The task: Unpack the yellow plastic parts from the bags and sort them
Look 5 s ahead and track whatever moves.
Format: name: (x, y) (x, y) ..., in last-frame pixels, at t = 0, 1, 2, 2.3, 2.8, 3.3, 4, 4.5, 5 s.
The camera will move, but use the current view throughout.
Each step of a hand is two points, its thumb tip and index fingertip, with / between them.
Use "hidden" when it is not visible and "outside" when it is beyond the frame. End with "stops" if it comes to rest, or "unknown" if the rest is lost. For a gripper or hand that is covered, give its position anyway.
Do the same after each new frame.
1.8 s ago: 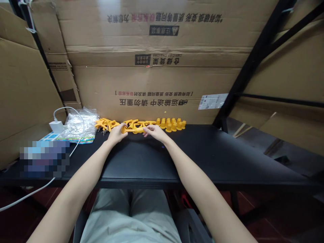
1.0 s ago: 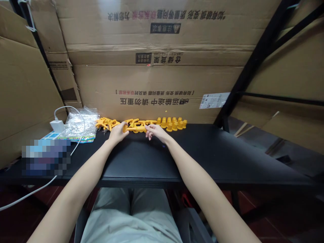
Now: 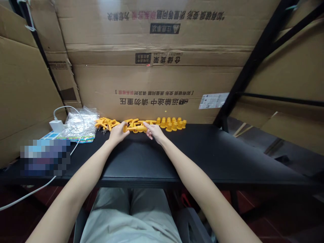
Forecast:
yellow plastic branched nozzle: (133, 128) (132, 128) (131, 129) (131, 129) (132, 129) (132, 128) (147, 118) hidden hidden
yellow plastic cap: (142, 128) (141, 128) (141, 126) (142, 126) (142, 127) (142, 128) (154, 124) hidden hidden
left hand: (127, 131)/(128, 126) (127, 131)/(128, 127) (131, 131)/(127, 128) (131, 131)/(127, 128) (132, 132)/(128, 128) (132, 132)/(129, 124) (119, 133)/(120, 130) (119, 133)/(119, 129) (112, 130)/(113, 128)
right hand: (142, 121)/(147, 131) (140, 124)/(145, 131) (141, 129)/(142, 125) (142, 129)/(141, 123) (142, 130)/(142, 127) (142, 126)/(143, 128) (153, 127)/(151, 121) (152, 130)/(148, 119) (165, 130)/(163, 126)

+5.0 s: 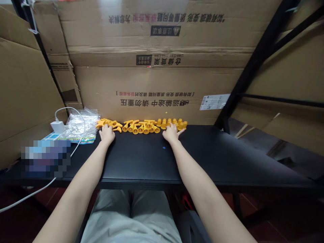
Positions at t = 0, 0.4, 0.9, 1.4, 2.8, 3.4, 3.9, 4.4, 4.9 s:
yellow plastic branched nozzle: hidden hidden (106, 122) (120, 130) (127, 129) (129, 130) (132, 130) stops
yellow plastic cap: hidden hidden hidden (165, 130) (145, 129) stops
left hand: (112, 131)/(114, 129) (109, 128)/(111, 124) (106, 121)/(108, 118) (124, 126)/(124, 125) (125, 131)/(125, 129) (130, 131)/(127, 124) (127, 133)/(129, 124) stops
right hand: (165, 132)/(163, 127) (166, 129)/(164, 125) (163, 132)/(165, 126) (161, 133)/(164, 132) (148, 132)/(145, 127) (145, 132)/(141, 127) (144, 133)/(142, 124) (145, 122)/(147, 134) (143, 124)/(147, 133)

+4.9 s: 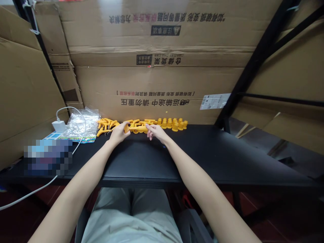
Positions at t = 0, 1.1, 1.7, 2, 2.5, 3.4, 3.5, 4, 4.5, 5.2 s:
yellow plastic branched nozzle: (133, 128) (132, 129) (133, 129) (137, 123) (148, 116) hidden hidden hidden hidden hidden
yellow plastic cap: (143, 128) (142, 127) (142, 128) (147, 122) (154, 123) hidden hidden hidden hidden hidden
yellow plastic branched nozzle: hidden hidden hidden hidden hidden hidden hidden (116, 122) (119, 126) (121, 129)
left hand: (128, 131)/(130, 124) (132, 131)/(129, 126) (128, 126)/(129, 126) (127, 125)/(126, 118) (108, 133)/(109, 129) (108, 131)/(108, 130) (107, 130)/(107, 128) (117, 125)/(117, 124) (120, 130)/(119, 127) (122, 132)/(122, 130)
right hand: (144, 124)/(147, 132) (143, 129)/(142, 124) (142, 128)/(142, 126) (147, 122)/(148, 119) (153, 125)/(150, 119) (146, 131)/(141, 124) (146, 129)/(141, 124) (145, 128)/(141, 125) (158, 122)/(158, 118) (162, 124)/(162, 127)

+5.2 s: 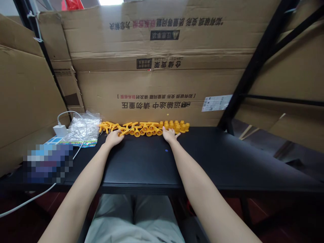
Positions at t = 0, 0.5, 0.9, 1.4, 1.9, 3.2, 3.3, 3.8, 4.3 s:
yellow plastic branched nozzle: (122, 132) (124, 134) (124, 134) (126, 134) (130, 134) (133, 133) stops
yellow plastic cap: (167, 128) (168, 129) (153, 126) (144, 130) (142, 132) stops
left hand: (123, 136)/(123, 134) (124, 137)/(123, 135) (124, 137)/(123, 133) (125, 137)/(124, 134) (127, 137)/(128, 133) (128, 135)/(129, 131) (128, 135)/(129, 131) (131, 135)/(129, 131) (131, 137)/(129, 132)
right hand: (164, 127)/(163, 130) (165, 130)/(165, 129) (153, 131)/(152, 124) (149, 134)/(144, 127) (144, 135)/(140, 127) (143, 126)/(145, 136) (143, 125)/(144, 136) (143, 131)/(142, 126) (143, 131)/(142, 127)

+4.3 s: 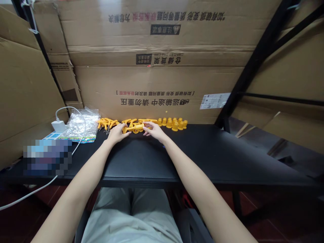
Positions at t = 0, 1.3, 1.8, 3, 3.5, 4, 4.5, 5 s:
yellow plastic branched nozzle: hidden hidden (112, 124) (118, 125) (122, 126) (126, 127) stops
yellow plastic cap: hidden hidden hidden (172, 128) (163, 118) (145, 125) stops
left hand: (130, 132)/(128, 128) (114, 131)/(116, 130) (114, 125)/(114, 124) (119, 125)/(118, 128) (123, 127)/(122, 124) (124, 130)/(124, 126) stops
right hand: (141, 127)/(141, 123) (141, 132)/(134, 125) (165, 121)/(165, 112) (167, 131)/(168, 128) (161, 122)/(163, 118) (148, 128)/(144, 123) (149, 128)/(145, 122) (147, 129)/(145, 123)

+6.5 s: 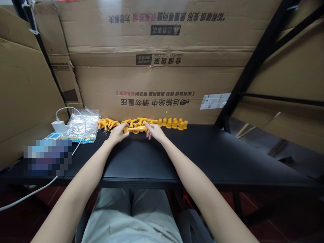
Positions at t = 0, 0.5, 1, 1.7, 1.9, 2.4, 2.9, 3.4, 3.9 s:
left hand: (128, 132)/(129, 127) (130, 131)/(128, 127) (129, 128)/(128, 127) (130, 129)/(128, 127) (131, 132)/(128, 127) (124, 130)/(126, 126) (126, 129)/(127, 125) (127, 129)/(128, 125) (132, 131)/(130, 117)
right hand: (144, 122)/(148, 132) (142, 129)/(141, 122) (142, 128)/(142, 124) (142, 123)/(147, 131) (140, 125)/(145, 130) (138, 131)/(143, 127) (141, 121)/(144, 131) (143, 123)/(145, 132) (145, 122)/(143, 125)

